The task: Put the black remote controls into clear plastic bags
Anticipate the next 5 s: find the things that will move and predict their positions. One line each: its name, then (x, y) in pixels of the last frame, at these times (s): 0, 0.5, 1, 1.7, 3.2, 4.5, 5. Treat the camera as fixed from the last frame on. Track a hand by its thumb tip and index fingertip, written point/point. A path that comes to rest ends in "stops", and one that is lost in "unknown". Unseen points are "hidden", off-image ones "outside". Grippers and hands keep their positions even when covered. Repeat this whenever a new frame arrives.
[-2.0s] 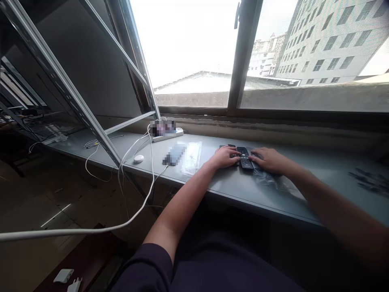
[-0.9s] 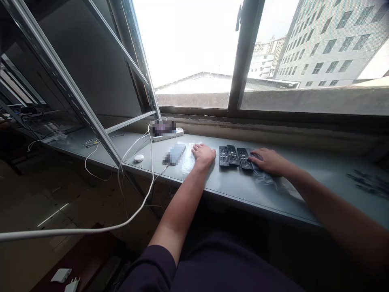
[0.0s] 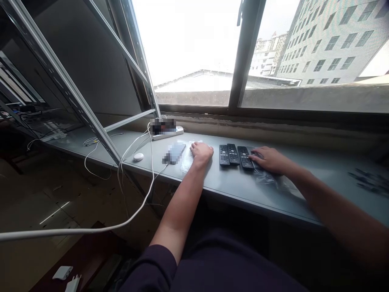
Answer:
clear plastic bag: (190, 157) (220, 127) (241, 146) (240, 143) (224, 138) (223, 137) (225, 140)
left hand: (211, 147)/(202, 148) (217, 131)/(217, 116) (242, 142)/(246, 135) (241, 141)/(243, 137) (227, 133)/(229, 131) (230, 135)/(228, 135) (237, 139)/(236, 140)
right hand: (249, 155)/(250, 152) (251, 148)/(249, 148) (239, 160)/(237, 157) (239, 156)/(239, 158) (246, 149)/(238, 146) (246, 148)/(241, 142) (240, 155)/(235, 147)

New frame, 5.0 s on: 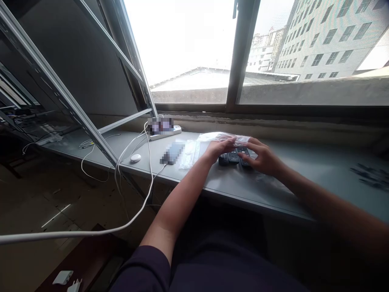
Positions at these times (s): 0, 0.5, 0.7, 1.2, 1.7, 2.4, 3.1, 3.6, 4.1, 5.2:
black remote control: (244, 157) (244, 157) (244, 157) (244, 157) (244, 157) (244, 157) (244, 157) (244, 157) (244, 157) (242, 148)
clear plastic bag: (224, 139) (225, 139) (227, 139) (226, 140) (227, 142) (228, 139) (227, 144) (226, 139) (219, 138) (213, 139)
left hand: (235, 137)/(234, 138) (210, 129)/(218, 130) (211, 129)/(215, 133) (204, 129)/(209, 131) (203, 131)/(210, 131) (204, 127)/(209, 134) (198, 127)/(206, 130) (196, 125)/(205, 127) (208, 129)/(213, 127) (202, 129)/(205, 128)
right hand: (239, 154)/(234, 145) (239, 157)/(231, 147) (241, 161)/(233, 144) (239, 165)/(232, 146) (240, 166)/(234, 146) (240, 166)/(236, 144) (240, 170)/(232, 152) (243, 164)/(234, 151) (241, 165)/(236, 146) (242, 155)/(244, 143)

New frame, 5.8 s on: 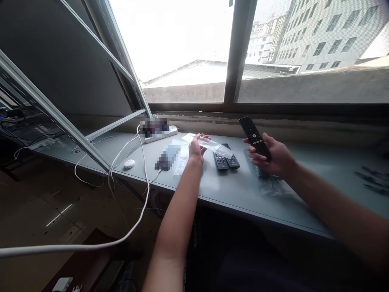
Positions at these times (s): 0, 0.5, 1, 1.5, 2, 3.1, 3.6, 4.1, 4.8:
black remote control: (255, 140) (252, 141) (252, 146) (249, 146) (250, 149) (249, 148) (245, 145) stops
right hand: (259, 135)/(246, 140) (256, 137)/(245, 139) (253, 138)/(241, 140) (251, 139)/(242, 142) (251, 138)/(241, 143) (248, 146)/(239, 144) (243, 147)/(243, 144) (241, 150)/(241, 146) (243, 144)/(244, 144)

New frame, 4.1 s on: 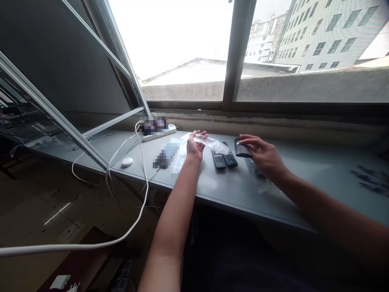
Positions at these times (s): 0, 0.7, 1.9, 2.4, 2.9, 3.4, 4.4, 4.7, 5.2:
black remote control: (243, 148) (243, 146) (241, 153) (246, 142) (236, 143) (229, 150) (223, 144) (225, 142) (229, 136)
clear plastic bag: (208, 143) (208, 142) (207, 142) (204, 133) (200, 134) (201, 136) (206, 128) (210, 128) (219, 123)
left hand: (196, 131)/(199, 130) (196, 131)/(198, 130) (194, 132)/(195, 131) (188, 131)/(188, 128) (181, 131)/(182, 128) (195, 127)/(195, 124) (225, 134)/(221, 130) (227, 138)/(226, 135) (223, 133)/(222, 137)
right hand: (239, 149)/(240, 144) (241, 143)/(243, 143) (235, 155)/(236, 150) (240, 146)/(239, 143) (238, 147)/(237, 139) (232, 154)/(230, 149) (230, 154)/(230, 153) (230, 154)/(232, 143) (234, 151)/(234, 139)

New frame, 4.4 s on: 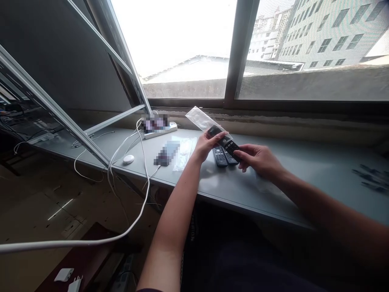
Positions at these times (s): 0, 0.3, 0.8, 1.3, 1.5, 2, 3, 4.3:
black remote control: (225, 142) (226, 140) (231, 134) (231, 133) (226, 140) (224, 141) (222, 137) (220, 135)
clear plastic bag: (207, 126) (212, 125) (220, 121) (224, 123) (215, 130) (216, 132) (218, 133) (220, 134)
left hand: (226, 132)/(222, 128) (229, 135)/(227, 133) (225, 131)/(223, 135) (230, 137)/(228, 141) (215, 124)/(218, 128) (220, 127)/(224, 131) (224, 131)/(230, 135) (233, 144)/(232, 141)
right hand: (232, 152)/(231, 151) (232, 152)/(234, 141) (235, 149)/(236, 137) (237, 146)/(237, 139) (232, 152)/(233, 143) (232, 154)/(231, 144) (233, 154)/(232, 144) (238, 146)/(236, 147)

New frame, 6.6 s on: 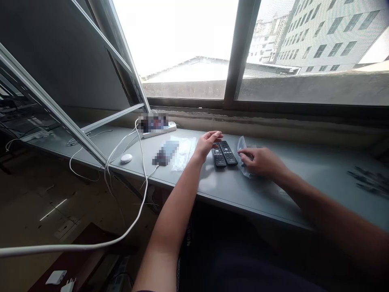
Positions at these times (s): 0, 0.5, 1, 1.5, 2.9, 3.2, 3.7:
clear plastic bag: (185, 153) (185, 153) (185, 153) (185, 153) (220, 124) (234, 132) (216, 131)
left hand: (220, 132)/(221, 134) (219, 136)/(221, 139) (225, 148)/(226, 146) (226, 151)/(228, 149) (219, 134)/(222, 121) (233, 134)/(228, 123) (201, 127)/(198, 121)
right hand: (242, 155)/(237, 153) (242, 152)/(246, 145) (237, 152)/(239, 147) (233, 153)/(232, 146) (234, 151)/(235, 140) (229, 155)/(229, 146) (236, 146)/(239, 146)

